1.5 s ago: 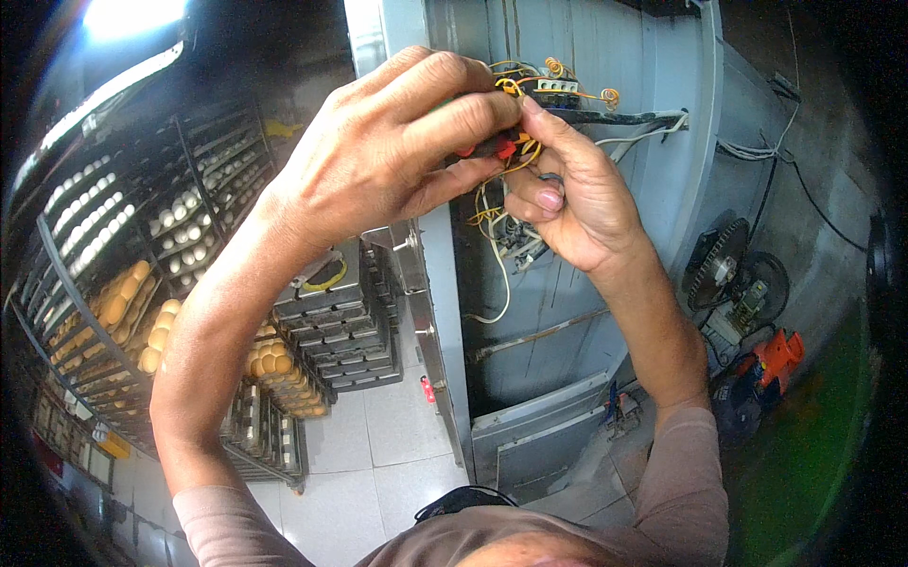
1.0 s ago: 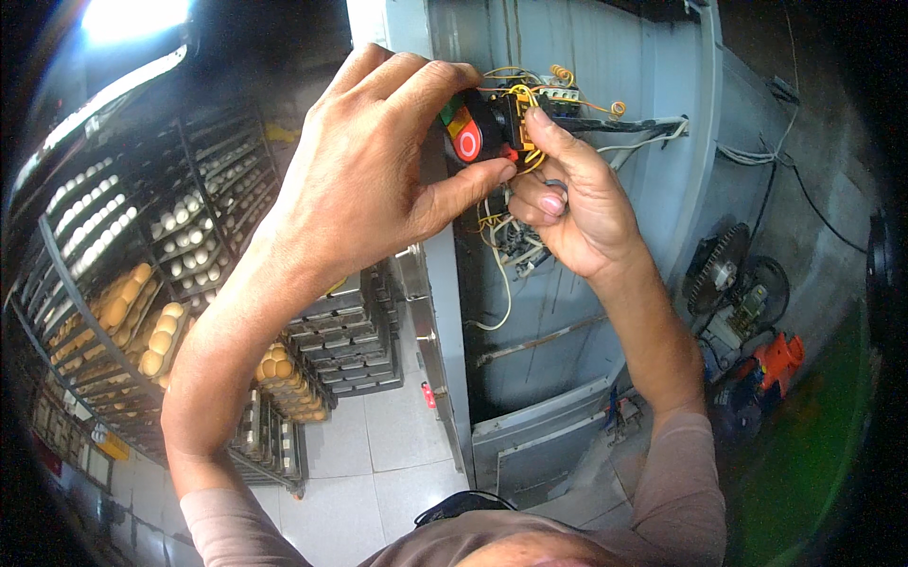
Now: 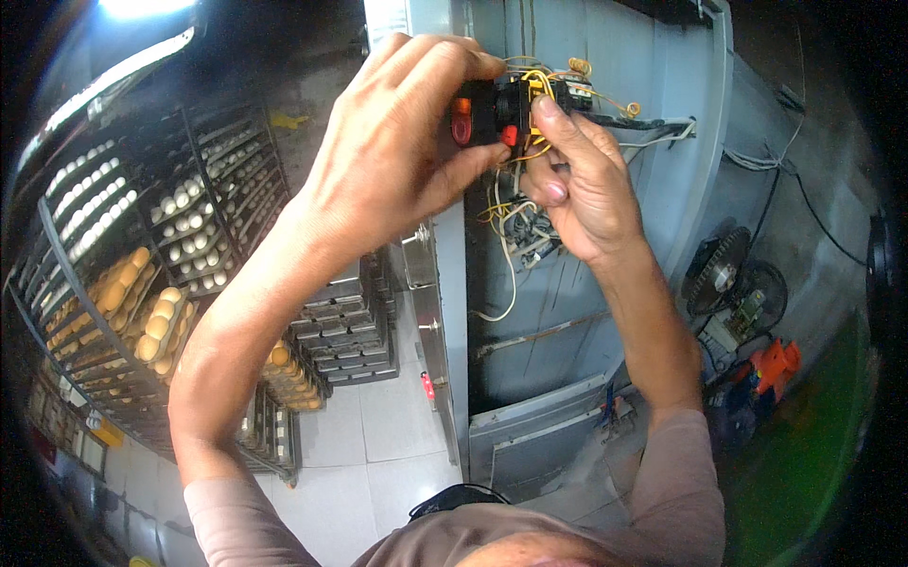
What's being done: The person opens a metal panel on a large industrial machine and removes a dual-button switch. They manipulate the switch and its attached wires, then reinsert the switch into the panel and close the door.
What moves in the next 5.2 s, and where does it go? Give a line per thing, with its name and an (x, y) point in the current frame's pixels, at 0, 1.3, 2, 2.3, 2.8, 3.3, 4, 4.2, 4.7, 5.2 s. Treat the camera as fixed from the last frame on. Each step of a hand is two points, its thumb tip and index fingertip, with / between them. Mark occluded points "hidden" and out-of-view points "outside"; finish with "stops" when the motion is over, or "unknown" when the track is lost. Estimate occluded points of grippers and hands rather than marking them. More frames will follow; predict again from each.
dual-button switch head: (475, 113) (358, 368) (366, 350) (379, 381) (347, 399) (371, 398) (331, 384) (329, 374) (312, 374) (321, 384)
switch contact block with yellow wires: (532, 109) (516, 179) (526, 193) stops
steel oven door with handle: hidden (419, 261) (419, 261) (419, 261) (419, 261) (419, 261) (398, 249) (378, 250) (371, 243) (445, 235)
left hand: (469, 144)/(482, 61) (381, 395)/(351, 348) (339, 356)/(373, 335) (361, 404)/(386, 364) (347, 416)/(351, 385) (364, 400)/(375, 370) (373, 218)/(374, 225) (360, 231)/(361, 239) (366, 223)/(364, 231) (404, 195)/(409, 203)
right hand: (553, 103)/(535, 118) (556, 160)/(546, 158) (656, 240)/(630, 205) (391, 412)/(408, 372) (355, 403)/(359, 395) (383, 403)/(388, 403) (329, 384)/(336, 386) (325, 375)/(332, 377) (307, 372)/(317, 376) (314, 381)/(325, 387)

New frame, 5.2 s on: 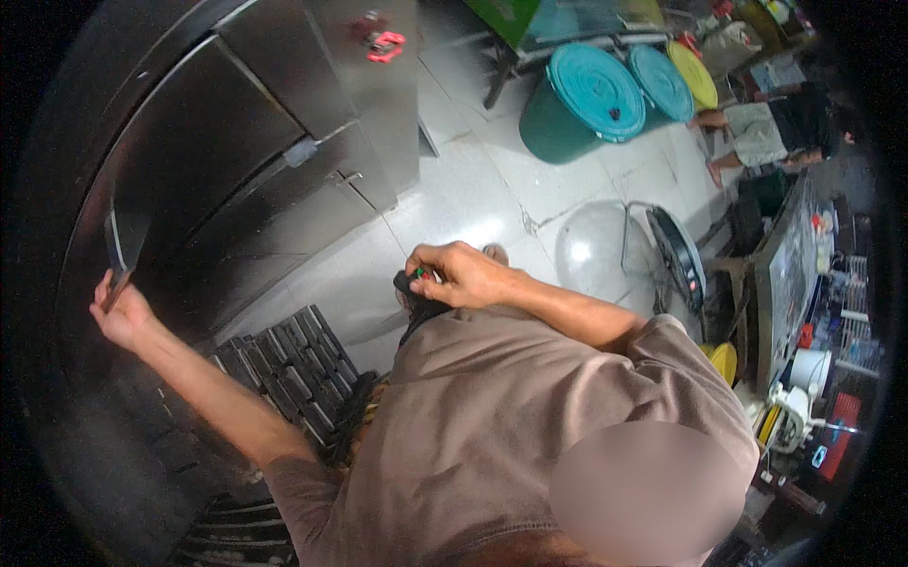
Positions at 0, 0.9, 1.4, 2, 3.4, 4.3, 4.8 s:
dual-button switch head: (414, 279) (570, 142) (530, 54) (509, 14) hidden hidden hidden
steel oven door with handle: (135, 184) (177, 38) (177, 38) (177, 38) (177, 38) hidden hidden
left hand: (91, 311)/(98, 290) (576, 153)/(562, 131) (536, 58)/(520, 47) (522, 22)/(490, 7) unknown
right hand: (417, 290)/(415, 274) (591, 117)/(575, 139) (564, 70)/(556, 73) outside unknown

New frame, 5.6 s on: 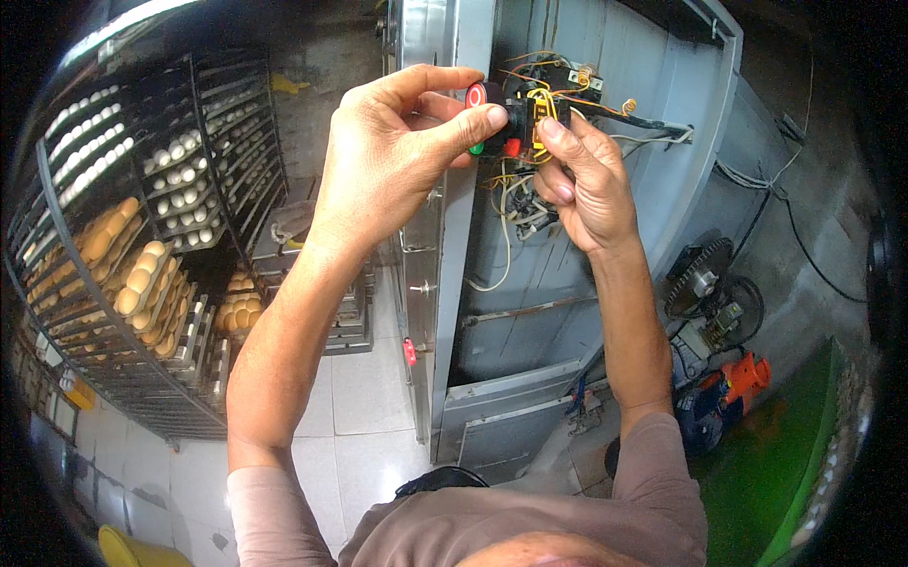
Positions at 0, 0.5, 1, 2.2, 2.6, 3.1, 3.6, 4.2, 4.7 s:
dual-button switch head: (487, 116) (495, 112) (497, 110) (510, 103) (512, 108) (510, 96) (505, 102) (517, 104) (513, 103)
switch contact block with yellow wires: (536, 125) (547, 123) (545, 119) (552, 117) (553, 112) stops
left hand: (497, 120)/(477, 89) (503, 124)/(487, 87) (510, 119)/(489, 83) (518, 133)/(497, 75) (547, 140)/(508, 62) (534, 125)/(506, 56) (542, 135)/(508, 56) (546, 137)/(518, 59) (550, 137)/(517, 58)
right hand: (548, 119)/(534, 114) (552, 118)/(536, 116) (550, 116)/(534, 111) (561, 109)/(543, 106) (564, 107)/(543, 110) (563, 106)/(545, 105) (560, 111)/(542, 107) (570, 110)/(543, 112) (571, 110)/(544, 115)

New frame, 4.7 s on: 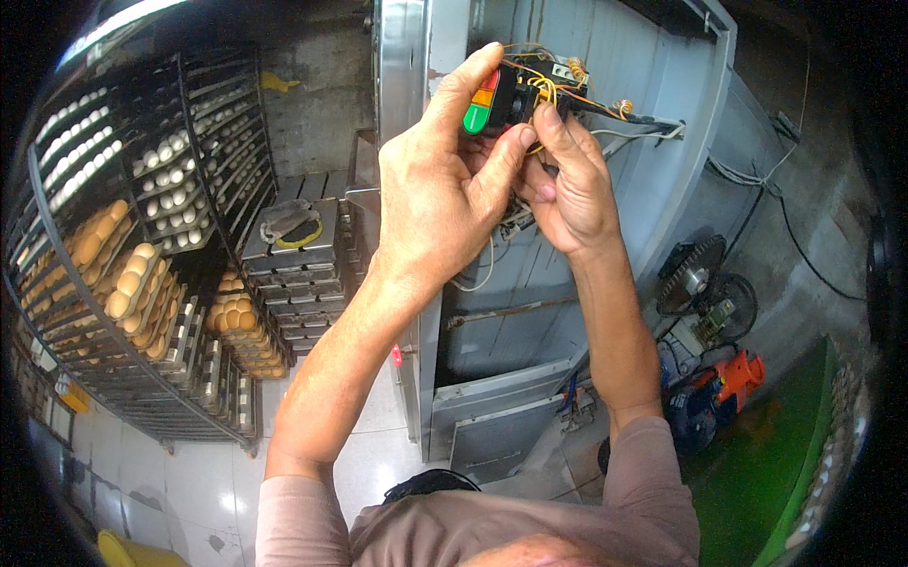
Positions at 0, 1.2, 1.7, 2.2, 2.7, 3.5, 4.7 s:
dual-button switch head: (491, 99) (465, 127) (467, 132) (466, 135) (491, 113) (474, 117) (470, 128)
switch contact block with yellow wires: (541, 102) (525, 132) (524, 137) (523, 140) (540, 124) (529, 115) (528, 131)
left hand: (531, 134)/(495, 52) (491, 150)/(475, 88) (492, 157)/(472, 100) (489, 156)/(467, 105) (513, 164)/(479, 100) (518, 149)/(475, 84) (499, 148)/(478, 102)
right hand: (554, 106)/(526, 111) (534, 125)/(514, 119) (524, 134)/(512, 127) (527, 135)/(514, 124) (558, 118)/(529, 117) (536, 123)/(519, 115) (540, 126)/(519, 102)

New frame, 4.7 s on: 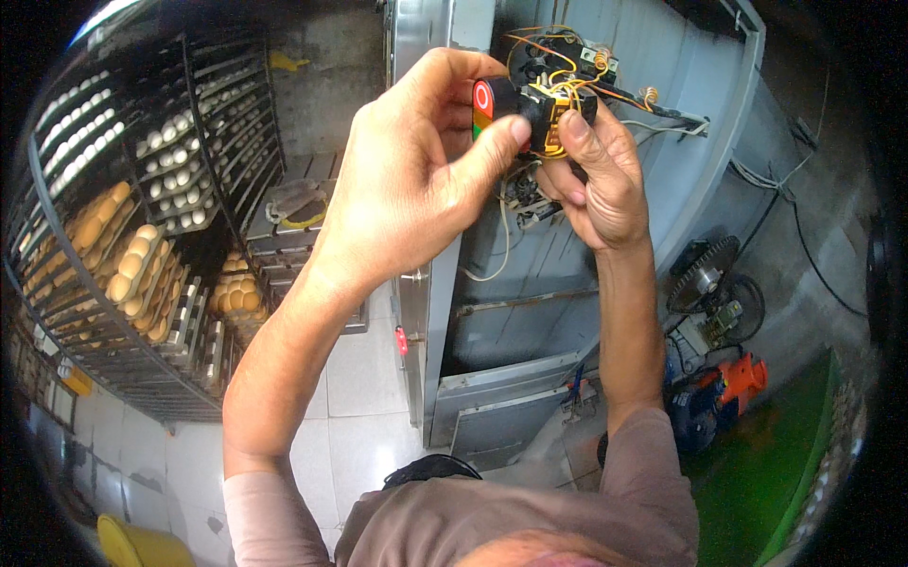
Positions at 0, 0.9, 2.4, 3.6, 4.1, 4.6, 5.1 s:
dual-button switch head: (495, 109) (515, 125) (516, 91) (462, 77) (353, 324) (368, 334) (377, 336)
switch contact block with yellow wires: (556, 116) (560, 117) (551, 97) (566, 106) (569, 149) (584, 157) (586, 155)
small black ring nut: hidden hidden (565, 174) (584, 163) (588, 198) stops
left hand: (526, 132)/(504, 81) (517, 150)/(549, 91) (539, 133)/(555, 55) (496, 116)/(485, 41) (373, 348)/(356, 287) (386, 354)/(369, 305) (400, 359)/(380, 320)
right hand: (570, 112)/(547, 85) (581, 97)/(552, 108) (579, 87)/(544, 97) (574, 106)/(558, 92) (608, 134)/(552, 112) (622, 146)/(554, 121) (622, 141)/(550, 122)

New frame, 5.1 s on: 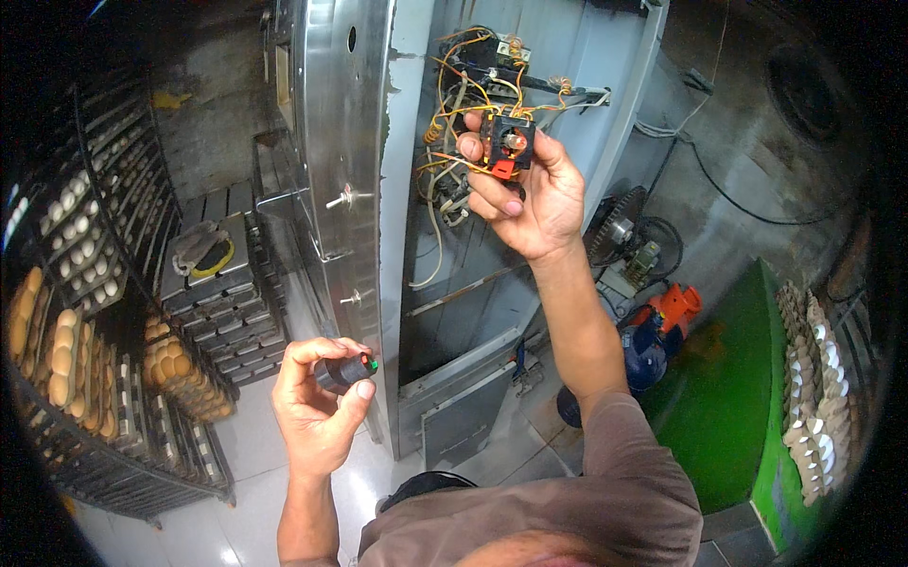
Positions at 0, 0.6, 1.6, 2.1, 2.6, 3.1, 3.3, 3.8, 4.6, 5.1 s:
dual-button switch head: (343, 371) (359, 334) (396, 211) (431, 204) (436, 188) (428, 188) (430, 191) (402, 204) (321, 259) (314, 257)
switch contact block with yellow wires: (509, 145) (510, 152) (498, 160) (503, 161) (506, 154) (495, 158) (488, 160) (475, 153) stops
left hand: (374, 387)/(341, 354) (391, 351)/(359, 310) (431, 231)/(398, 171) (456, 222)/(435, 166) (468, 210)/(436, 149) (464, 214)/(433, 150) (464, 216)/(433, 155) (435, 221)/(406, 161) (296, 250)/(311, 225) (290, 253)/(309, 217)
right hand: (542, 126)/(471, 118) (542, 133)/(473, 122) (535, 139)/(463, 127) (543, 140)/(468, 126) (543, 136)/(471, 124) (529, 139)/(463, 125) (528, 142)/(463, 128) (508, 141)/(465, 129) stops

